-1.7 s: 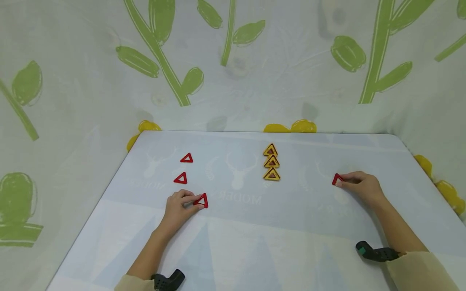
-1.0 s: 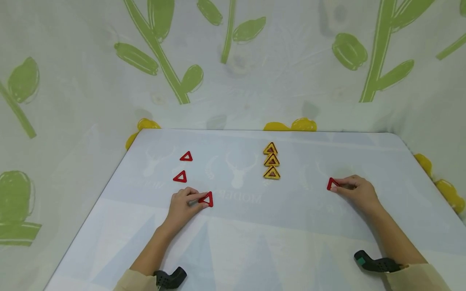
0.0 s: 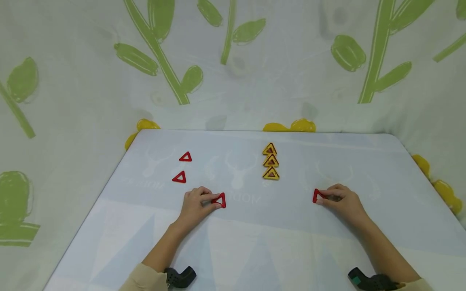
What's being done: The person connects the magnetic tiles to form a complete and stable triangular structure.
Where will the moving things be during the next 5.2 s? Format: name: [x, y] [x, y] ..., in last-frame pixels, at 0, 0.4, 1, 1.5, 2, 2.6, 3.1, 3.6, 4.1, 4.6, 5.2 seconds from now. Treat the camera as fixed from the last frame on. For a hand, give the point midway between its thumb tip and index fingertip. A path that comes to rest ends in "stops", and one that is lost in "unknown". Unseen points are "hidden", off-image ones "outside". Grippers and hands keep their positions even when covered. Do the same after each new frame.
red and yellow triangular magnetic tile: [220, 200] [226, 201] [235, 200] [245, 201] [253, 202] [261, 203] [265, 203] stops
red and yellow triangular magnetic tile: [318, 196] [312, 201] [304, 203] [297, 205] [290, 205] [282, 204] [278, 203] stops
left hand: [218, 202] [224, 201] [233, 202] [244, 202] [253, 203] [260, 203] [265, 204] [266, 204] [259, 202] [246, 201] [212, 189]
right hand: [320, 198] [312, 202] [305, 205] [297, 207] [290, 207] [281, 205] [276, 205] stops

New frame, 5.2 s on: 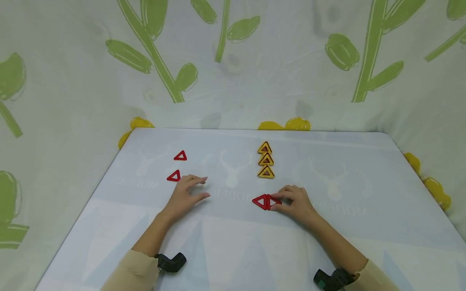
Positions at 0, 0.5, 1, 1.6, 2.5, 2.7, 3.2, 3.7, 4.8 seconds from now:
red and yellow triangular magnetic tile: [175, 176] [175, 176] [175, 176] [177, 179] [184, 186] [185, 187] [191, 192] [195, 194] [212, 201]
left hand: [207, 188] [180, 176] [170, 176] [174, 179] [181, 187] [181, 189] [188, 194] [192, 196] [210, 202]

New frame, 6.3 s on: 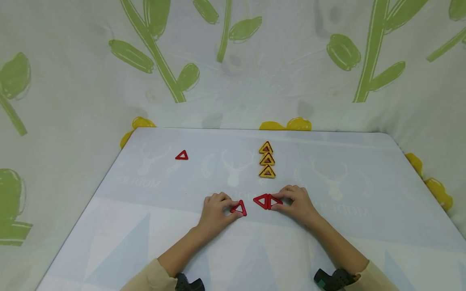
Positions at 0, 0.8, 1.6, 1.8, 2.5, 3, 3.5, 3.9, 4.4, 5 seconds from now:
red and yellow triangular magnetic tile: [240, 209] [251, 211] [256, 209] stops
left hand: [239, 211] [252, 212] [254, 212] [254, 209] [237, 191] [205, 174] [181, 158] [177, 157] [181, 156] [185, 159]

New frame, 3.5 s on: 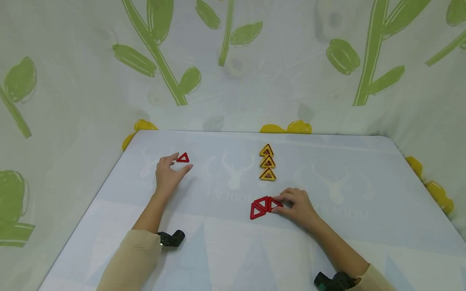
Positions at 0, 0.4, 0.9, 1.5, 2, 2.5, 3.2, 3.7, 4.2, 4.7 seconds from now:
red and yellow triangular magnetic tile: [183, 158] [183, 158] [184, 158] [189, 160] [196, 161] [206, 163] [219, 166] [229, 170] [237, 174] [243, 179]
left hand: [182, 160] [179, 159] [182, 159] [187, 161] [194, 162] [205, 164] [219, 167] [228, 170] [236, 175] [242, 180]

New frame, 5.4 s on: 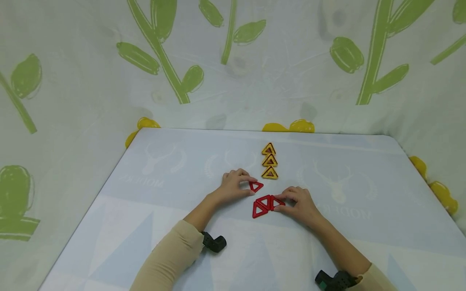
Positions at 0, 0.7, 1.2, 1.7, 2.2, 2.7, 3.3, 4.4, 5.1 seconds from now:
red and yellow triangular magnetic tile: [258, 210] [258, 210] [266, 211] [268, 210] [268, 211] [268, 212] stops
red and yellow triangular magnetic tile: [256, 186] [259, 194] [259, 194] [258, 194] [259, 193] [263, 194] [265, 195] stops
left hand: [255, 187] [257, 195] [258, 196] [253, 196] [254, 195] [257, 193] [264, 196] stops
right hand: [274, 204] [274, 204] [277, 199] [279, 198] [279, 196] [279, 195] [277, 199] [273, 203] [270, 210]

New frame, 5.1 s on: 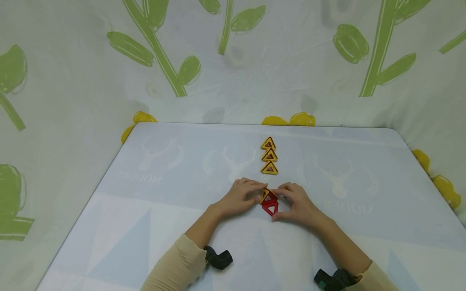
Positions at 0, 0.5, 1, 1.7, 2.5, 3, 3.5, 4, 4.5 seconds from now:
red and yellow triangular magnetic tile: [268, 198] [267, 199] [265, 199] [264, 197] [267, 200] [268, 199] [268, 194] [268, 188] [269, 184]
red and yellow triangular magnetic tile: [272, 194] [269, 195] [263, 194] [263, 193] [265, 193] [266, 192] [265, 189] [265, 183] [266, 179]
red and yellow triangular magnetic tile: [272, 209] [274, 207] [275, 202] [274, 199] [273, 197] [273, 197] [273, 190] [272, 183] [273, 180]
red and yellow triangular magnetic tile: [264, 195] [263, 197] [262, 199] [262, 198] [265, 199] [268, 198] [269, 193] [269, 187] [269, 183]
right hand: [270, 207] [273, 208] [280, 204] [279, 203] [275, 200] [273, 198] [273, 196] [273, 190] [273, 184]

